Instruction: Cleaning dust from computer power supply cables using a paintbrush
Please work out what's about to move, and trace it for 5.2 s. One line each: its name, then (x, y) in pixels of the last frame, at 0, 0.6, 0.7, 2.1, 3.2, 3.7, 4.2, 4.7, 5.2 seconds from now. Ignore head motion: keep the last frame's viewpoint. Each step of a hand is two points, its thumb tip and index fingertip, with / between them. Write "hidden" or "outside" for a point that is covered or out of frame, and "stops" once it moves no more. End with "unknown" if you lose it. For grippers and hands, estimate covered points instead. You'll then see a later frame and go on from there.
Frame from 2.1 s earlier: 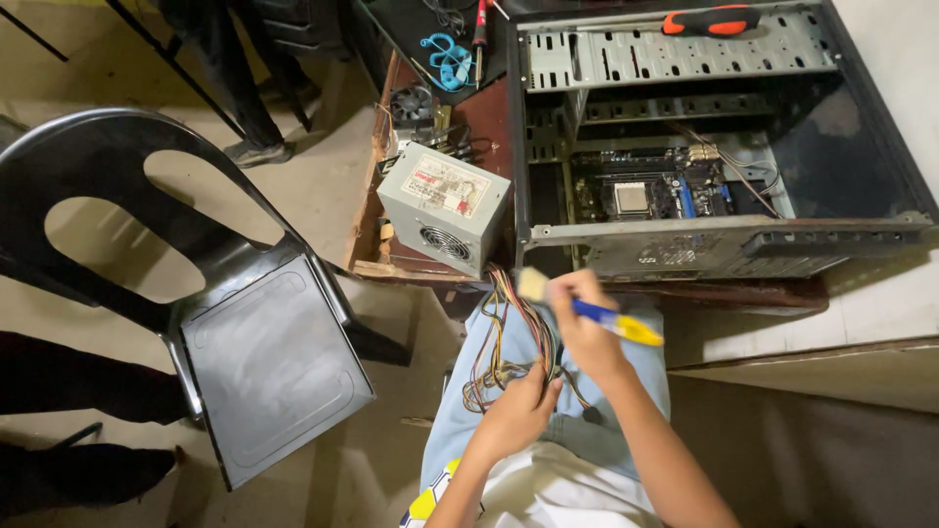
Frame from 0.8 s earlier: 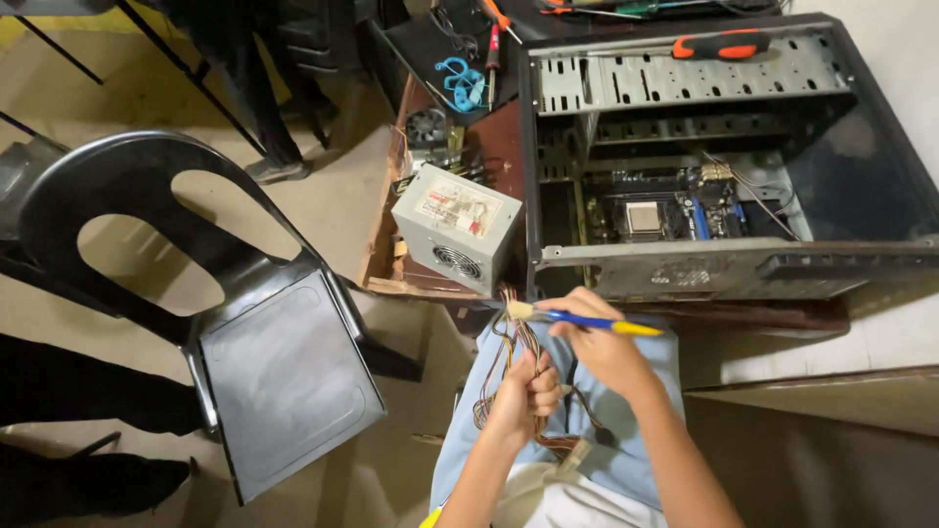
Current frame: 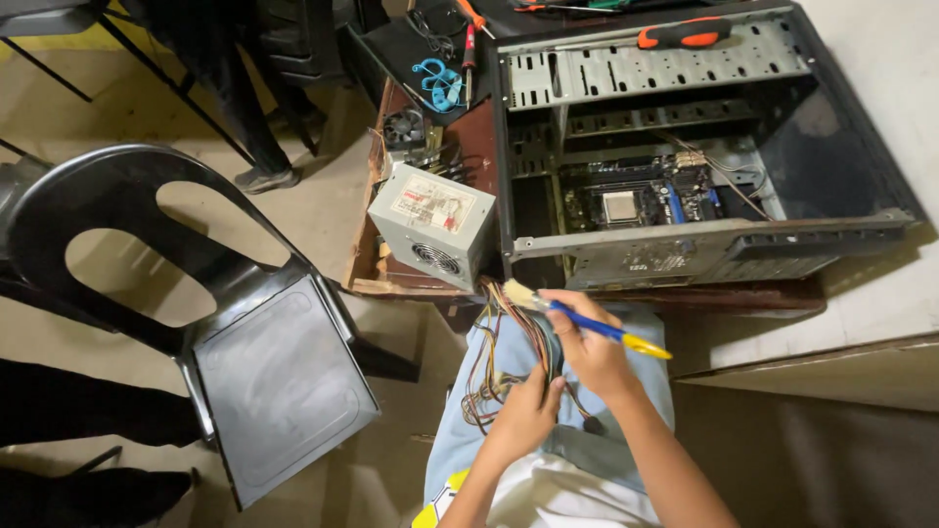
blue and yellow paintbrush: (584, 321) (555, 314) (586, 318) (572, 298) (578, 319) (540, 312) (549, 303) (529, 323) (568, 342)
left hand: (559, 386)/(555, 372) (558, 401)/(553, 397) (555, 406)/(553, 392) (543, 375)/(562, 382) (543, 366)/(544, 342) (540, 353)/(535, 362) stops
right hand: (551, 313)/(547, 297) (531, 314)/(529, 311) (548, 308)/(542, 296) (544, 302)/(539, 300) (541, 312)/(534, 304) (516, 317)/(518, 309) (525, 307)/(526, 307) (504, 326)/(534, 344) (532, 327)/(521, 316)

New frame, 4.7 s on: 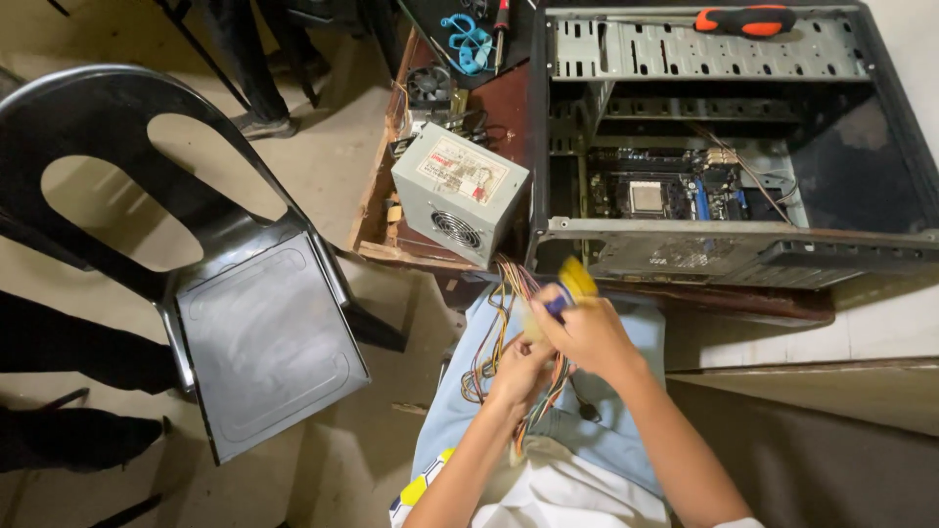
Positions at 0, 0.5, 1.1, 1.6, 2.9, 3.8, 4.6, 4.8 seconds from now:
blue and yellow paintbrush: (556, 305) (602, 330) (583, 303) (632, 315) (599, 309) (580, 328) (581, 326) (578, 307)
left hand: (563, 337)/(551, 343) (554, 338)/(544, 348) (557, 340)/(552, 341) (535, 368)/(561, 375) (586, 361)/(568, 365) (580, 369)/(566, 369) stops
right hand: (531, 306)/(557, 327) (564, 309)/(554, 297) (561, 299)/(561, 307) (596, 311)/(590, 313) (580, 317)/(586, 332) (566, 345)/(561, 342) (563, 345)/(560, 341) (549, 315)/(541, 302)

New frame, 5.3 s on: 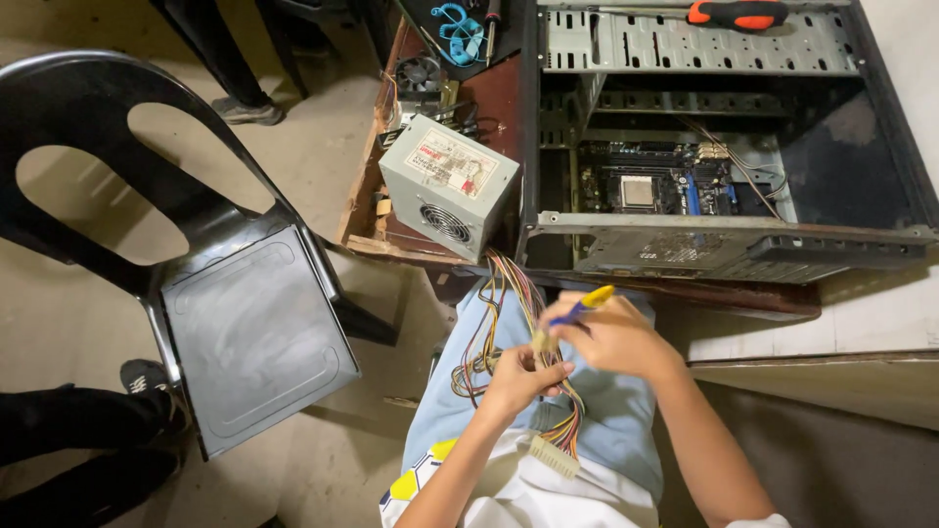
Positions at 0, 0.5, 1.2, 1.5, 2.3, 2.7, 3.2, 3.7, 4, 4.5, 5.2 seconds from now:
blue and yellow paintbrush: (569, 315) (571, 321) (574, 311) (557, 320) (553, 292) (561, 293) (606, 332) (680, 403) (703, 444) (727, 483) (702, 487)
bundle of multicolored power cables: (530, 352) (528, 353) (527, 353) (526, 352) (528, 351) (533, 349) (531, 343) (545, 337) (561, 331) (562, 337) (555, 342)
left hand: (568, 368)/(557, 366) (566, 366)/(555, 364) (566, 366)/(554, 364) (565, 364)/(553, 361) (567, 369)/(552, 367) (571, 366)/(550, 368) (573, 369)/(559, 348) (577, 338)/(581, 321) (592, 319)/(594, 324) (586, 322)/(587, 327) (571, 310)/(585, 333)
right hand: (550, 328)/(547, 328) (552, 335)/(541, 327) (545, 313)/(532, 302) (541, 331)/(539, 329) (520, 291)/(511, 277) (533, 292)/(529, 283) (582, 340)/(574, 344) (637, 405)/(623, 405) (647, 425)/(640, 420) (658, 450)/(648, 430) (641, 461)/(624, 448)

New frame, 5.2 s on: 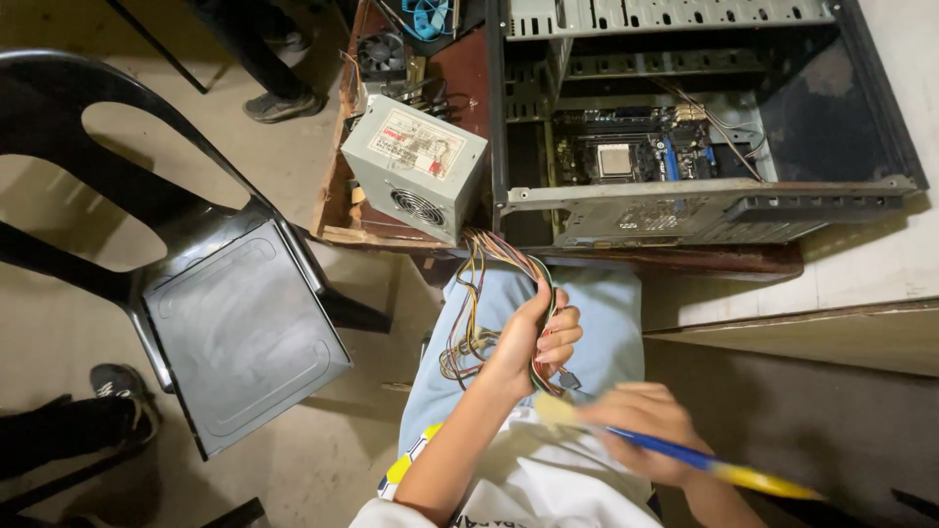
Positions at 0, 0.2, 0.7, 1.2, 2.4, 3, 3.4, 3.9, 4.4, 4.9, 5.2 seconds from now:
blue and yellow paintbrush: (666, 447) (695, 423) (563, 311) (501, 245) (523, 257) (497, 269) (510, 257) (511, 275) (522, 266) (509, 271) (544, 274)
bundle of multicolored power cables: (525, 311) (521, 311) (492, 313) (489, 318) (496, 309) (484, 315) (486, 316) (490, 315) (490, 308) (490, 312) (497, 310)
left hand: (541, 278)/(555, 301) (539, 285)/(557, 315) (531, 324)/(524, 341) (529, 321)/(522, 332) (535, 320)/(527, 330) (478, 278)/(457, 262) (474, 283)/(460, 264) (479, 292)/(461, 263) (478, 296)/(454, 254) (490, 301)/(464, 265) (514, 292)/(516, 282)
right hand: (608, 425)/(591, 413) (632, 415)/(608, 408) (528, 304)/(518, 296) (478, 243)/(481, 242) (492, 256)/(486, 260) (469, 262)/(458, 252) (482, 251)/(476, 242) (478, 272)/(465, 265) (499, 263)/(495, 265) (488, 267)/(481, 252) (502, 257)/(493, 250)

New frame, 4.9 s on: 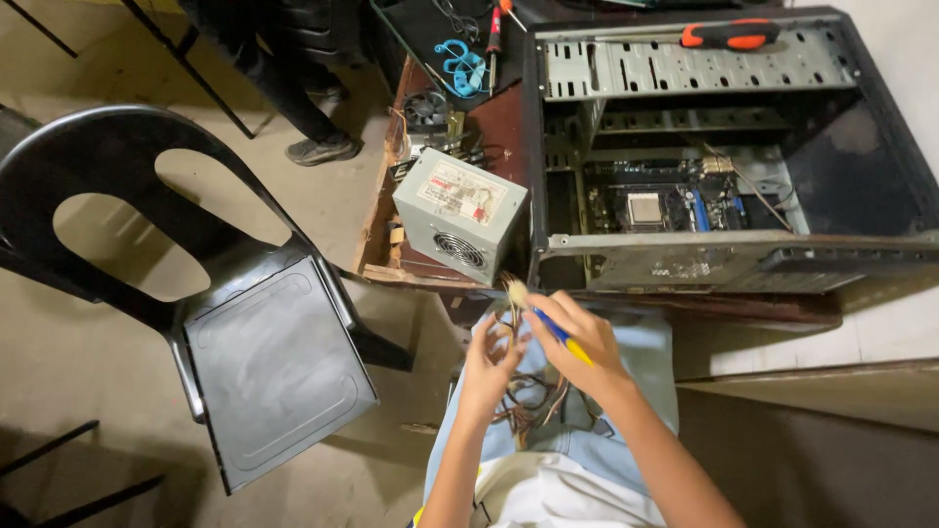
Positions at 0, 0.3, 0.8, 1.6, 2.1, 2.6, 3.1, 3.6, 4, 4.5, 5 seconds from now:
blue and yellow paintbrush: (549, 324) (587, 330) (546, 304) (553, 322) (586, 354) (600, 335) (572, 343) (571, 364) (543, 353) (501, 340) (510, 329)
bundle of multicolored power cables: (524, 361) (532, 359) (531, 365) (527, 359) (524, 360) (459, 349) (415, 334) (439, 355) (426, 352) (433, 335) (434, 337)
left hand: (525, 350)/(499, 313) (550, 343)/(550, 332) (542, 330)/(543, 342) (544, 339)/(541, 344) (551, 349)/(535, 351) (488, 349)/(471, 359) (445, 344)/(424, 353) (473, 356)/(462, 367) (450, 356)/(442, 363) (468, 320)/(456, 324) (456, 336)/(457, 330)
right hand: (528, 319)/(522, 305) (546, 312)/(536, 305) (519, 291)/(514, 286) (529, 319)/(539, 319) (550, 336)/(537, 325) (585, 349)/(584, 355) (560, 349)/(570, 365) (558, 369)/(555, 386) (518, 347)/(527, 315) (495, 343)/(482, 312) (504, 334)/(504, 310)

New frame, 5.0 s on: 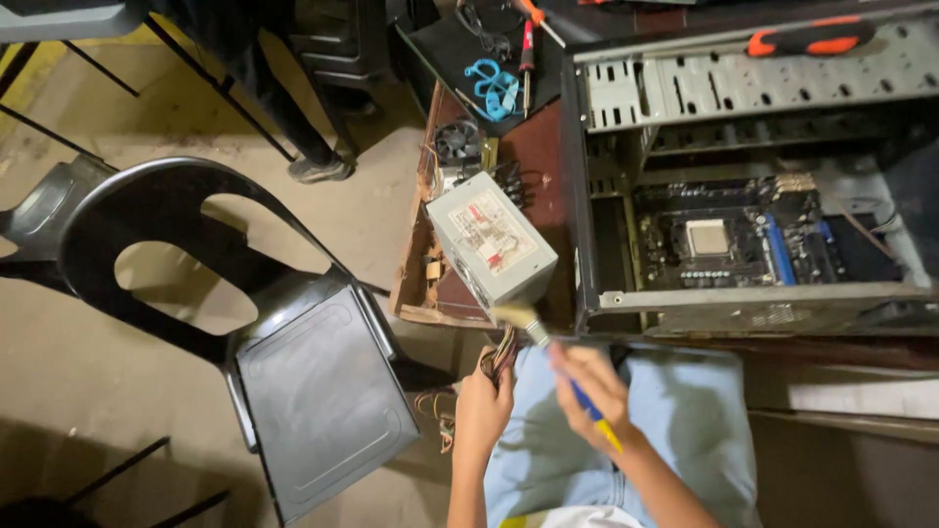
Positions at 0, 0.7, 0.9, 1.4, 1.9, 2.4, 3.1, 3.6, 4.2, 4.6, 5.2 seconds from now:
blue and yellow paintbrush: (563, 373) (577, 375) (553, 389) (551, 387) (570, 375) (572, 378) (562, 377) (572, 368) (573, 367) (573, 365) (570, 372)
right hand: (557, 377)/(555, 353) (563, 378)/(572, 351) (551, 397)/(544, 371) (558, 388)/(543, 364) (558, 379)/(560, 355) (565, 389)/(562, 375) (557, 391)/(557, 383) (562, 376)/(566, 356) (569, 374)/(565, 372) (569, 368)/(565, 369) (568, 375)/(562, 374)

